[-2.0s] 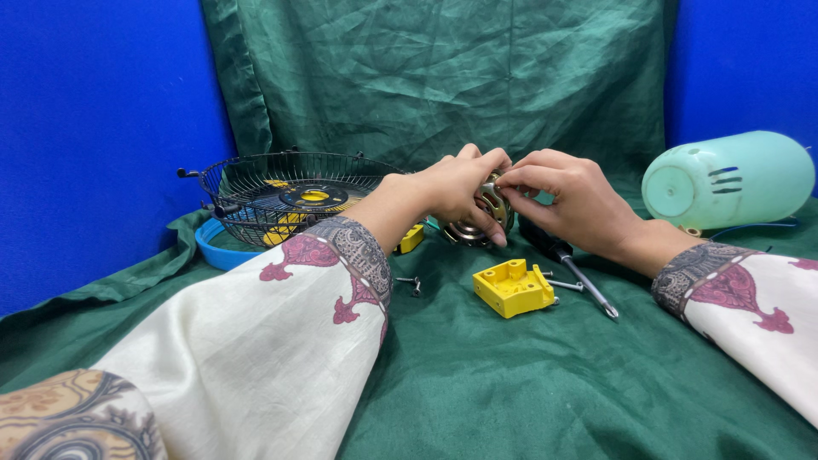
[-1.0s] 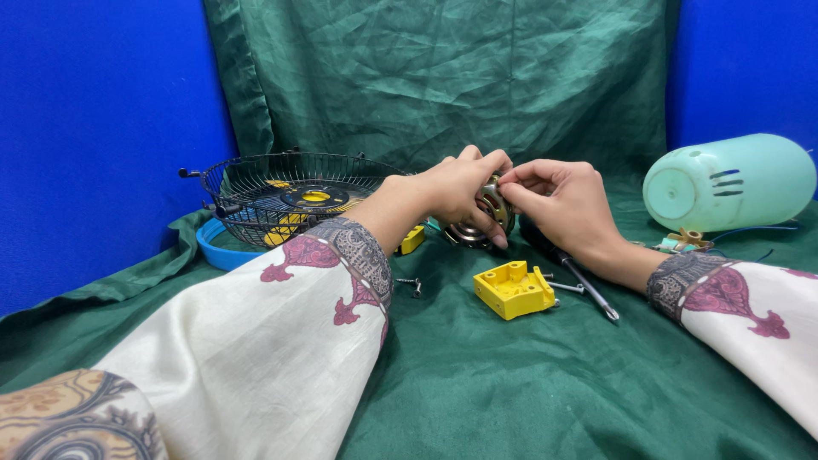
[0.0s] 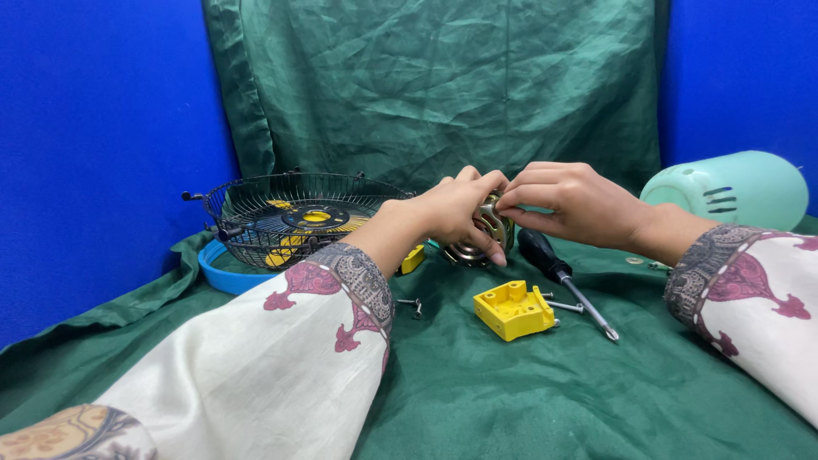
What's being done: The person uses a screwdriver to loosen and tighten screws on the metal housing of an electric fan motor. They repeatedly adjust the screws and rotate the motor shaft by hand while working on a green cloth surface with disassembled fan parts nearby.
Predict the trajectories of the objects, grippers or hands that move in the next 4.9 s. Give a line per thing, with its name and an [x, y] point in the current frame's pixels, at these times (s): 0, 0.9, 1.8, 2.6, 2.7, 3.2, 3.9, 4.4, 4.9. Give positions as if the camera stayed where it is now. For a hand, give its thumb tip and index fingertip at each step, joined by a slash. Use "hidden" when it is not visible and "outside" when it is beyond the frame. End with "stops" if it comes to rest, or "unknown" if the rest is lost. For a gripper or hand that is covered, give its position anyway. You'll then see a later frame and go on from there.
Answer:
black-handled screwdriver: [564, 277] [564, 277] [564, 277] [564, 277] [564, 277] [564, 277] [572, 273] [579, 182] [576, 177]
left hand: [498, 267]/[507, 195] [497, 267]/[508, 196] [499, 266]/[508, 195] [496, 267]/[506, 194] [495, 264]/[505, 194] [495, 263]/[513, 196] [443, 257]/[497, 207] [494, 241]/[475, 185] [470, 218]/[455, 197]
right hand: [512, 221]/[502, 209] [512, 218]/[502, 205] [512, 218]/[504, 204] [512, 223]/[501, 207] [509, 216]/[503, 204] [515, 225]/[499, 208] [525, 255]/[559, 254] [588, 156]/[589, 171] [594, 156]/[591, 168]

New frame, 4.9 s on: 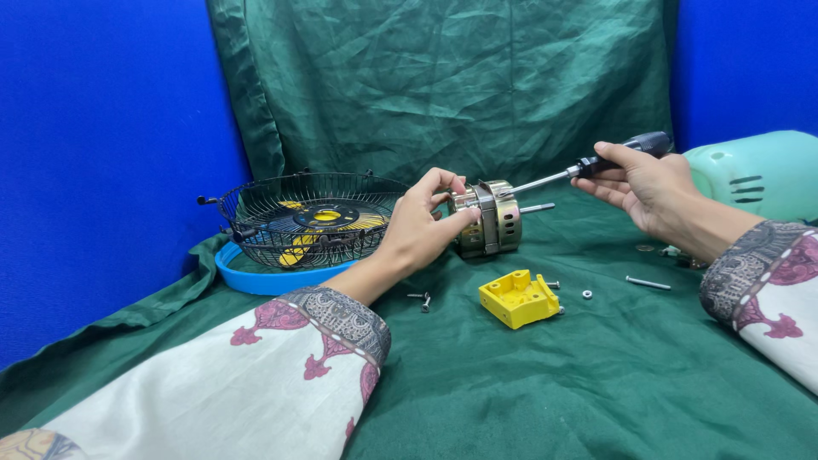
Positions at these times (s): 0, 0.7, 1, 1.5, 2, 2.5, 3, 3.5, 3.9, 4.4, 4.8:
right hand: [604, 144]/[601, 157] [608, 138]/[654, 129] [639, 127]/[645, 120] [658, 123]/[644, 141] [670, 115]/[661, 121] [647, 122]/[673, 118] [615, 124]/[662, 110] [623, 134]/[658, 139] [633, 140]/[637, 143] [632, 127]/[629, 140] [638, 122]/[634, 131]

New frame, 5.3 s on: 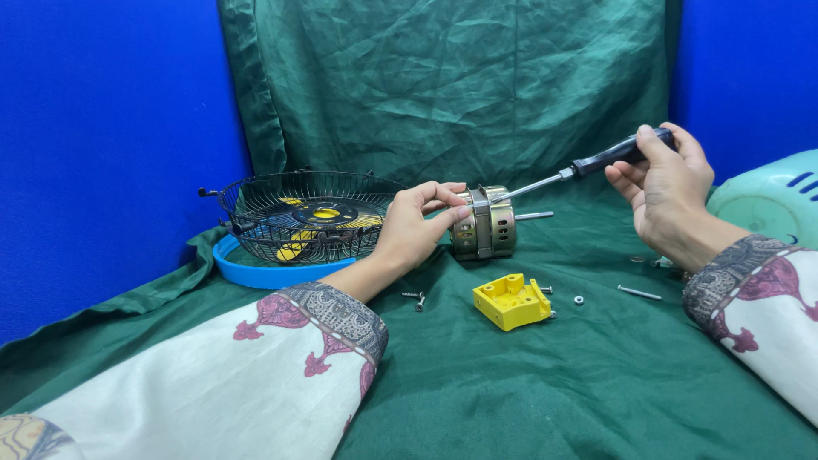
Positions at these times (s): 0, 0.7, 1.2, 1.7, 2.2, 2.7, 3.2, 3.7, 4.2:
right hand: [647, 128]/[652, 125] [664, 137]/[659, 143] [661, 137]/[642, 145] [666, 140]/[676, 128] [647, 114]/[674, 104] [650, 104]/[673, 103] [657, 104]/[674, 126] [645, 117]/[619, 138] [610, 126]/[604, 138]

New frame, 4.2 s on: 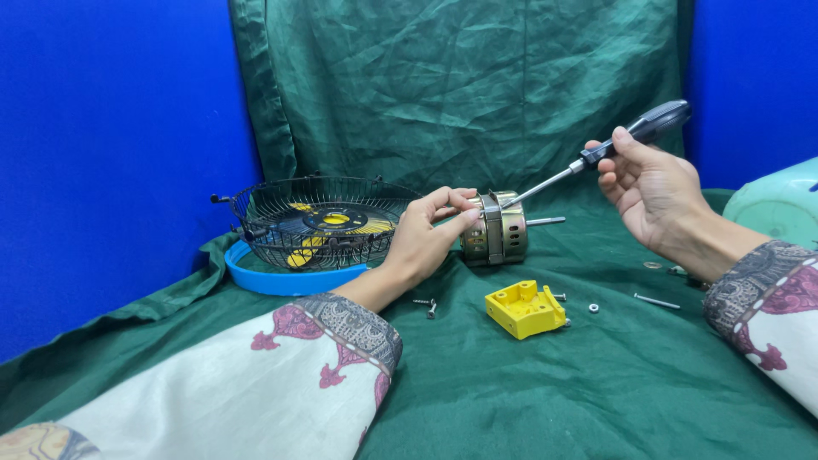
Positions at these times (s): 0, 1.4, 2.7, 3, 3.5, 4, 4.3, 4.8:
black-handled screwdriver: [589, 158] [598, 170] [587, 167] [594, 179] [592, 173] [589, 176] stops
left hand: [473, 215]/[473, 214] [479, 211]/[473, 206] [478, 213]/[475, 207] [478, 214]/[476, 208] [477, 213]/[475, 206] [479, 212]/[484, 198] [476, 217]/[479, 201] [470, 221]/[466, 211]
right hand: [621, 131]/[614, 143] [612, 131]/[610, 150] [633, 142]/[673, 125] [636, 132]/[687, 140] [650, 135]/[657, 143] [652, 140]/[673, 140] [648, 144]/[652, 145] [645, 137]/[653, 137]

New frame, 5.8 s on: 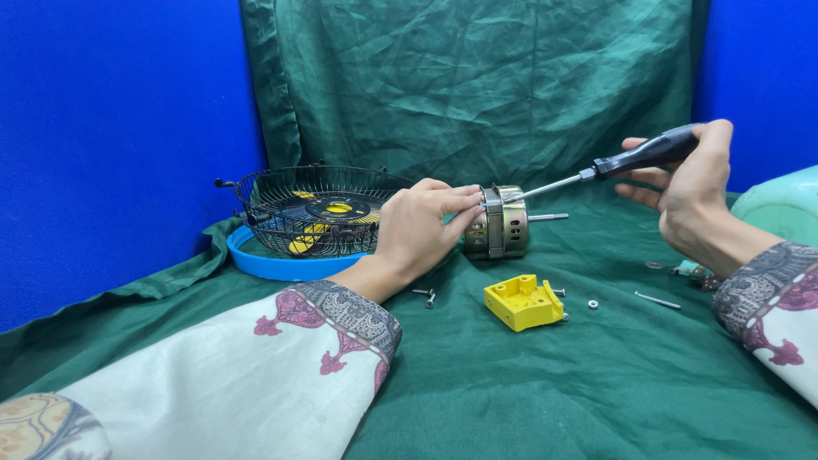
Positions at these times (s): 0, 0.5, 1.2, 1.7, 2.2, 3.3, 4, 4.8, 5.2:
right hand: [699, 125]/[661, 141] [676, 122]/[698, 113] [649, 121]/[693, 108] [662, 112]/[702, 123] [656, 122]/[712, 98] [677, 105]/[693, 101] [701, 86]/[708, 109] [692, 106]/[691, 90] [693, 120]/[688, 104]

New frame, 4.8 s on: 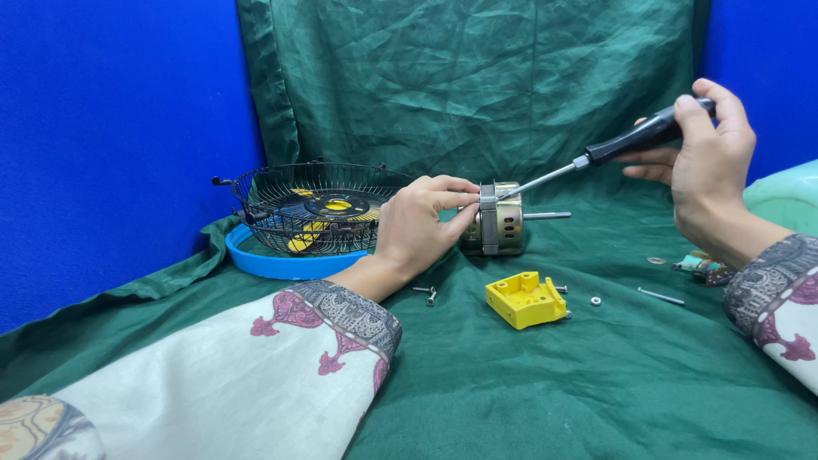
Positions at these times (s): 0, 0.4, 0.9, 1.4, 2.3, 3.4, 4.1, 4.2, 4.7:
black-handled screwdriver: [594, 156] [594, 160] [594, 171] [595, 167] [595, 158] [596, 168] [607, 168] [606, 167] [601, 180]
left hand: [474, 205]/[479, 199] [474, 205]/[479, 199] [474, 206]/[479, 200] [475, 204]/[481, 198] [477, 203]/[482, 198] [479, 228]/[481, 191] [491, 228]/[483, 192] stops
right hand: [692, 99]/[691, 83] [693, 113]/[688, 97] [688, 122]/[668, 131] [691, 117]/[667, 131] [678, 101]/[693, 117] [685, 113]/[677, 130] [711, 112]/[690, 135] [722, 116]/[687, 135] [677, 137]/[674, 156]

